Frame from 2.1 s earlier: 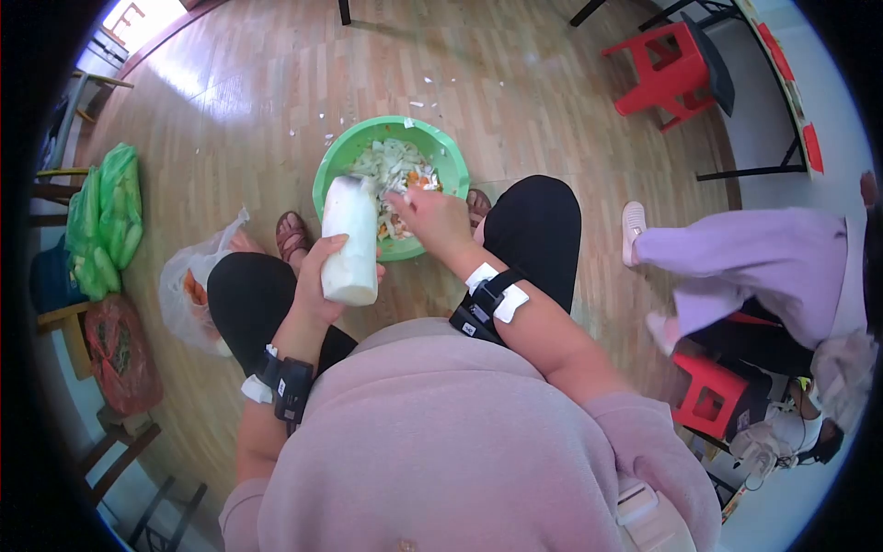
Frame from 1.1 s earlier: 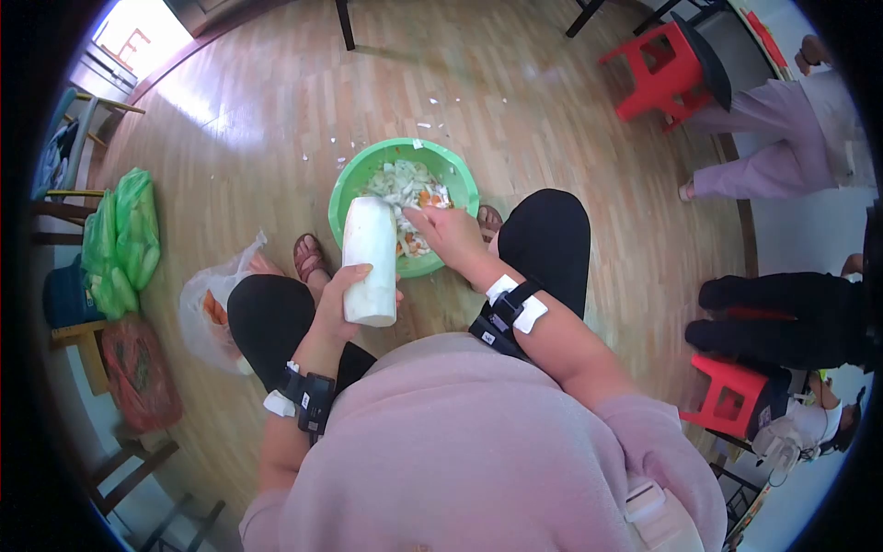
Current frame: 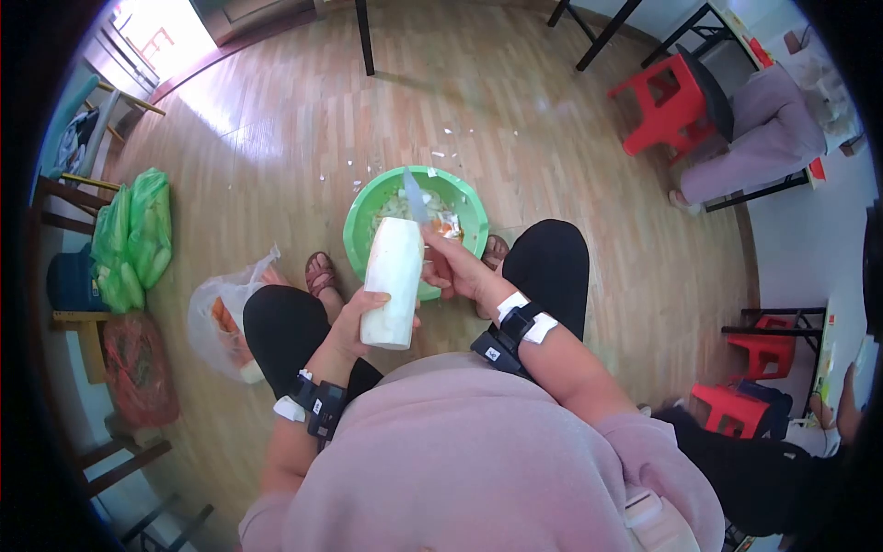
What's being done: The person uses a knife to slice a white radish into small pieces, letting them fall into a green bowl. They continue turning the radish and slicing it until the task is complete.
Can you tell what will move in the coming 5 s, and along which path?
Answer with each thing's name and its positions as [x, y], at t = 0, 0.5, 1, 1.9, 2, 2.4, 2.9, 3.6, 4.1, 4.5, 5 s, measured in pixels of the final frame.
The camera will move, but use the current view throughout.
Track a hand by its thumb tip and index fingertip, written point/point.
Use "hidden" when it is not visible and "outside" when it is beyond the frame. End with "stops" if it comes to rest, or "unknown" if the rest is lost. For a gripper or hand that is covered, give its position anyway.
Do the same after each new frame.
white radish: [392, 282] [404, 279] [383, 272] [384, 280] [385, 280] [383, 282] [380, 292] [380, 298] [389, 300] [384, 293] [374, 280]
small kitchen knife: [418, 207] [420, 208] [387, 239] [387, 254] [388, 250] [394, 246] [397, 255] [398, 259] [414, 244] [392, 256] [385, 266]
left hand: [382, 295]/[409, 282] [422, 295]/[408, 265] [397, 279]/[392, 267] [398, 286]/[391, 272] [398, 284]/[392, 272] [394, 284]/[391, 278] [391, 291]/[390, 291] [392, 297]/[393, 298] [401, 304]/[398, 297] [398, 296]/[395, 289] [378, 275]/[386, 276]
right hand: [430, 223]/[416, 248] [411, 233]/[417, 254] [411, 254]/[429, 257] [406, 267]/[432, 268] [407, 263]/[434, 265] [412, 258]/[440, 261] [416, 262]/[445, 267] [417, 269]/[444, 273] [431, 254]/[454, 267] [412, 263]/[435, 270] [405, 274]/[430, 278]

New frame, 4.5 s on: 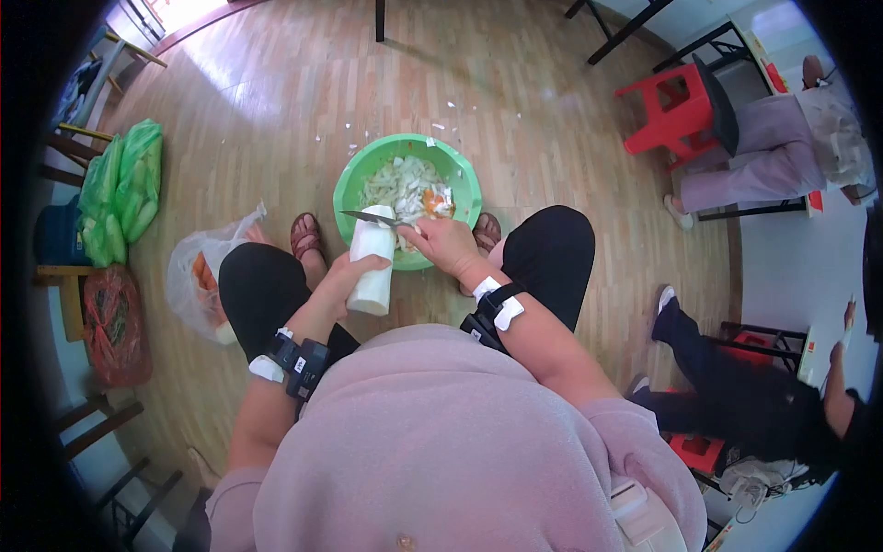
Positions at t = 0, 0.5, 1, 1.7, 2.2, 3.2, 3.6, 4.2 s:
small kitchen knife: [384, 221] [375, 230] [377, 220] [374, 218] [396, 198] [384, 201] [398, 194] [399, 192]
left hand: [385, 261]/[382, 255] [367, 238]/[374, 240] [370, 240]/[378, 241] [370, 242]/[382, 244] [374, 244]/[387, 249] [377, 251]/[387, 247] [382, 257]/[388, 245] [372, 248]/[383, 244]
right hand: [403, 229]/[426, 240] [395, 240]/[419, 246] [395, 233]/[420, 236] [393, 228]/[418, 236] [410, 210]/[426, 228] [400, 218]/[423, 228] [412, 205]/[428, 224] [414, 204]/[428, 226]

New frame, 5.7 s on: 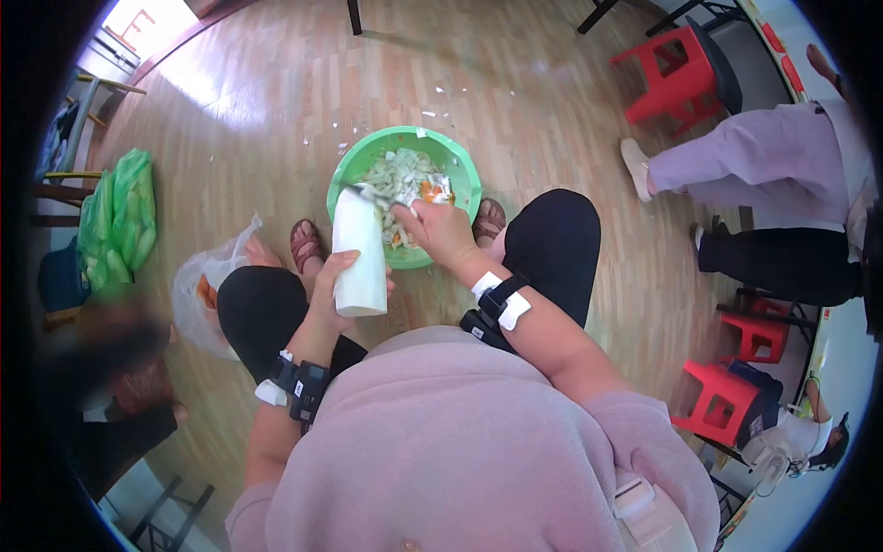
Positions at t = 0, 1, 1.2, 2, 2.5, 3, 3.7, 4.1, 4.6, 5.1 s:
white radish: [359, 250] [365, 254] [364, 254] [386, 259] [391, 264] [410, 256] [384, 253] [407, 250] [380, 247] [357, 243]
small kitchen knife: [377, 197] [382, 194] [373, 198] [425, 176] [428, 184] [445, 181] [396, 185] [432, 180] [452, 180] [426, 199]
left hand: [351, 253]/[379, 250] [361, 262]/[384, 256] [359, 259]/[383, 254] [377, 262]/[385, 245] [389, 275]/[386, 247] [412, 269]/[405, 249] [401, 264]/[397, 246] [413, 277]/[414, 245] [393, 273]/[387, 241] [369, 246]/[385, 228]
right hand: [397, 214]/[420, 224] [400, 206]/[416, 223] [395, 212]/[414, 224] [408, 193]/[405, 221] [402, 201]/[404, 222] [447, 183]/[423, 215] [398, 187]/[389, 208] [426, 186]/[410, 205] [445, 200]/[445, 195] [432, 222]/[426, 214]

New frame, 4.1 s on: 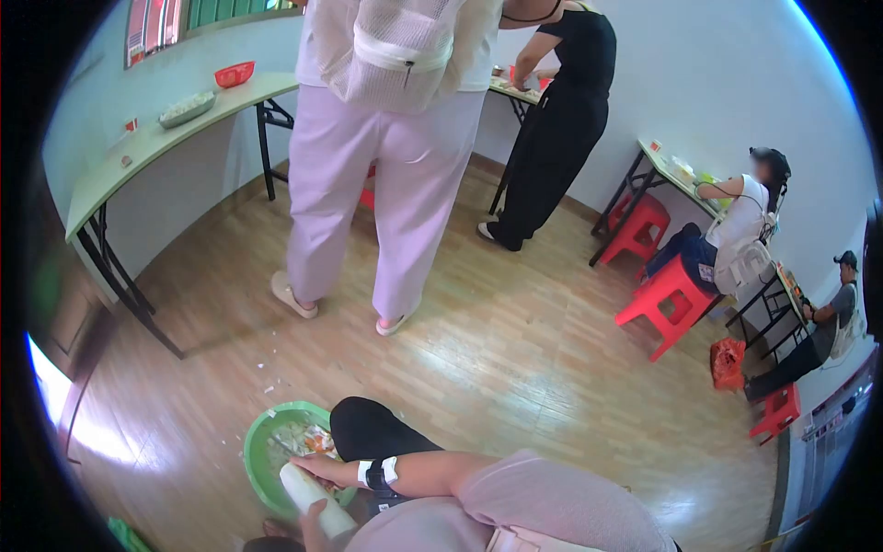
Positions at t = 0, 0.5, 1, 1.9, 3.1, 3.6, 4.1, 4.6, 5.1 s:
white radish: [316, 500] [296, 511] [278, 520] [264, 525] [266, 521] [281, 521] [285, 521] stops
small kitchen knife: [290, 450] [296, 443] [297, 464] [298, 461] [277, 453] [270, 508] [274, 514] [265, 472] [269, 503]
left hand: [332, 512]/[317, 494] [314, 520]/[299, 504] [280, 519]/[283, 502] [265, 526]/[262, 507] [270, 524]/[274, 508] [287, 526]/[288, 511] [288, 525]/[292, 512] stops
right hand: [288, 457]/[295, 472] [301, 460]/[305, 452] [311, 474]/[308, 471] [318, 475]/[311, 464] [290, 472]/[278, 454] [293, 508]/[296, 499] [297, 509]/[295, 499] [290, 475]/[291, 466] [294, 499]/[293, 489]

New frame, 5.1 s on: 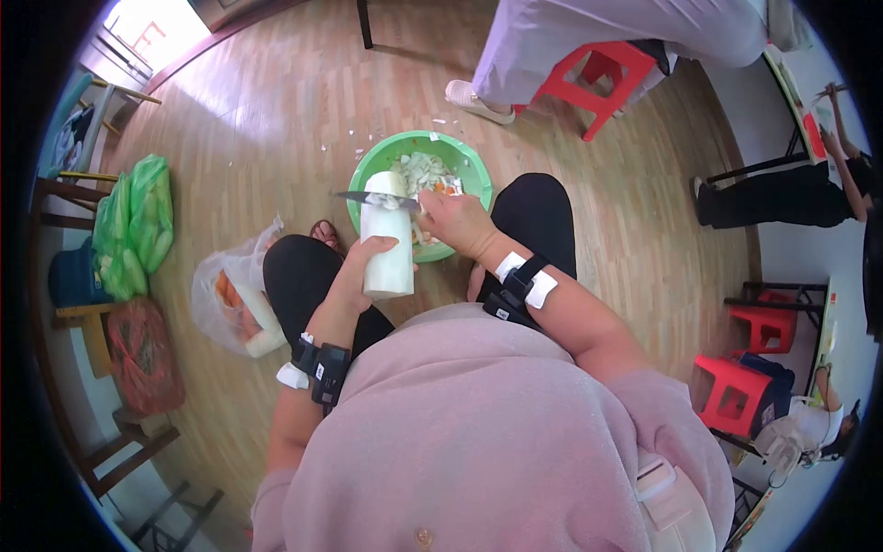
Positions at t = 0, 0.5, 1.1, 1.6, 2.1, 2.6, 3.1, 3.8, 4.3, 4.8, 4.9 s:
small kitchen knife: [385, 200] [397, 190] [422, 174] [428, 170] [386, 212] [417, 166] [375, 207] [400, 184] [387, 188] [412, 173] [400, 177]
left hand: [389, 240]/[400, 235] [391, 244]/[404, 234] [394, 247]/[407, 239] [400, 252]/[408, 239] [378, 232]/[402, 227] [376, 241]/[403, 228] [364, 233]/[395, 220] [368, 236]/[401, 226] [369, 233]/[398, 223] [375, 240]/[403, 230] [375, 240]/[402, 229]
right hand: [418, 216]/[429, 206] [422, 207]/[433, 199] [438, 195]/[450, 192] [445, 193]/[456, 190] [417, 227]/[427, 217] [440, 194]/[452, 188] [410, 222]/[419, 209] [424, 204]/[436, 195] [420, 206]/[430, 196] [432, 198]/[442, 191] [424, 202]/[435, 192]

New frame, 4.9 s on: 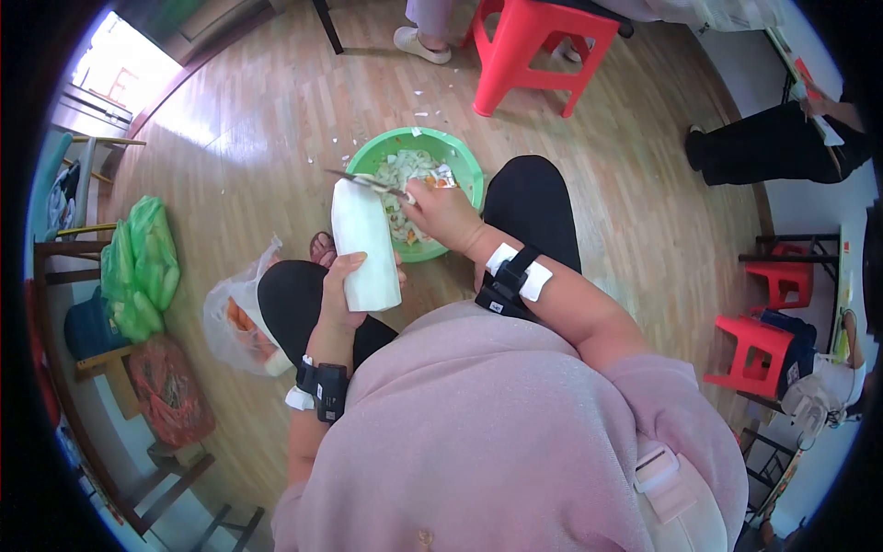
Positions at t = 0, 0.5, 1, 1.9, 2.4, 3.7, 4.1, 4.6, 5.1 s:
white radish: [364, 244] [369, 249] [376, 247] [382, 250] [363, 245] [377, 254] stops
small kitchen knife: [377, 185] [413, 171] [398, 173] [389, 175] [368, 230] [376, 212] [394, 193] [385, 200] [395, 199]
left hand: [356, 256]/[385, 239] [358, 264]/[392, 242] [368, 261]/[398, 248] [401, 259]/[390, 238] [376, 244]/[374, 230] [392, 254]/[384, 240] [391, 256]/[388, 245] [381, 248]/[386, 244] [380, 247]/[384, 243]
right hand: [404, 206]/[415, 194] [428, 190]/[439, 186] [411, 184]/[400, 212] [387, 202]/[395, 229] [409, 234]/[400, 217] [408, 224]/[417, 214] [418, 211]/[428, 207] [410, 218]/[421, 209] [411, 213]/[422, 212]

